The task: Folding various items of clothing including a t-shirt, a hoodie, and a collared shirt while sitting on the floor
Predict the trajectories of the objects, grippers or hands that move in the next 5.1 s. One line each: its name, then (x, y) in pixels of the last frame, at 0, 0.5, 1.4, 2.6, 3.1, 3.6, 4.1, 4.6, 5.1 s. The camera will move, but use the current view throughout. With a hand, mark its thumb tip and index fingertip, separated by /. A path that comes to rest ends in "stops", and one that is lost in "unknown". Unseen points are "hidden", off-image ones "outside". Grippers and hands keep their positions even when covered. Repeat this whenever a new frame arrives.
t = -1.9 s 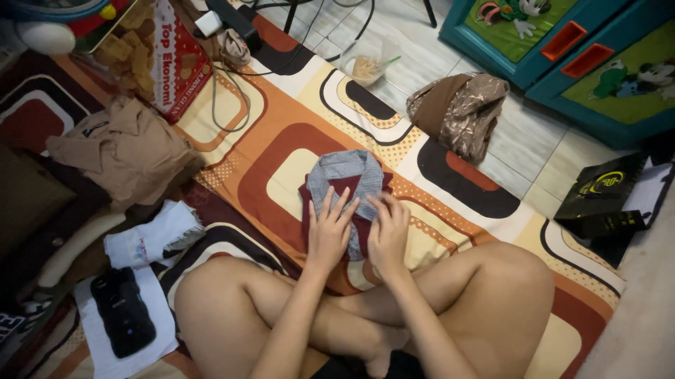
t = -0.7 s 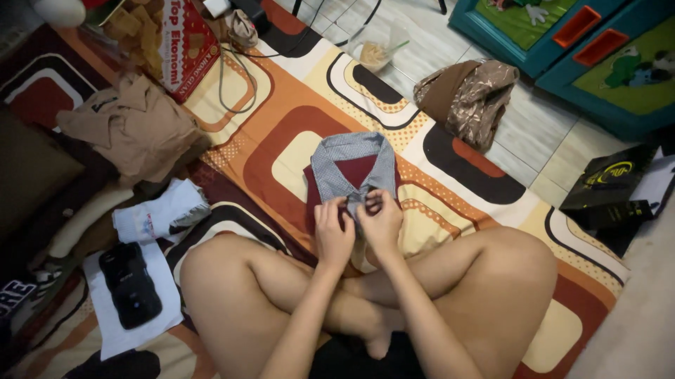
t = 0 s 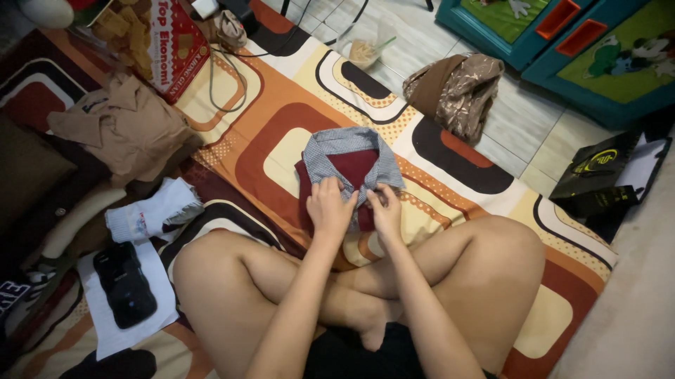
left hand: (355, 195)/(341, 191) (339, 192)/(335, 186) (337, 188)/(334, 184) (356, 198)/(355, 168) (312, 204)/(303, 207) (304, 182)/(304, 191) (302, 173)/(303, 163) (304, 164)/(300, 167) (307, 177)/(302, 186)
right hand: (369, 190)/(374, 184) (353, 188)/(364, 185) (344, 198)/(342, 186) (377, 193)/(386, 171) (382, 186)/(386, 187) (396, 168)/(397, 172) (359, 143)/(369, 145) (370, 147)/(374, 147) (380, 164)/(391, 160)

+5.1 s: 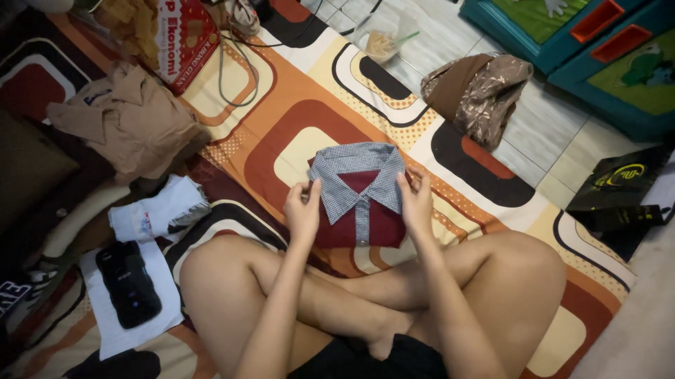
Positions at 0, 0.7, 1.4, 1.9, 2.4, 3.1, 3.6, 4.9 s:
maroon shirt with checkered collar: (358, 196) (358, 193) (357, 191) (359, 189) (362, 190) (362, 193) (223, 196) outside
left hand: (319, 181)/(313, 189) (335, 186)/(305, 183) (327, 171)/(311, 162) (327, 167)/(313, 162) (321, 186)/(303, 186) (325, 176)/(313, 179) (175, 192)/(174, 191) outside
right hand: (397, 172)/(408, 167) (395, 171)/(402, 162) (385, 157)/(386, 148) (390, 147)/(394, 153) (406, 184)/(412, 185) (388, 184)/(418, 162) (267, 179)/(254, 159) outside

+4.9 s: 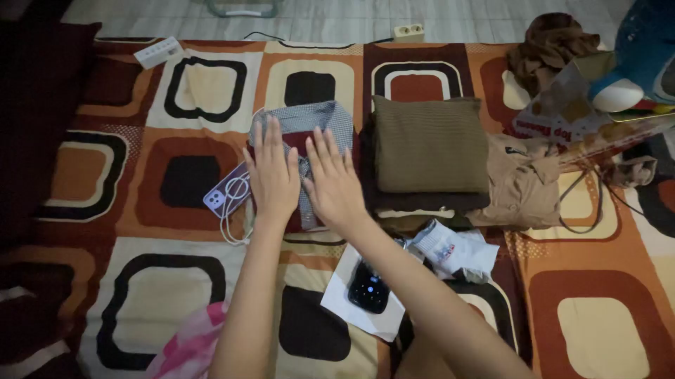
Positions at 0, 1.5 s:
maroon shirt with checkered collar: (302, 164) (336, 197)
left hand: (294, 149)/(277, 119) (471, 274)/(486, 264)
right hand: (303, 176)/(306, 140) (449, 325)/(447, 313)

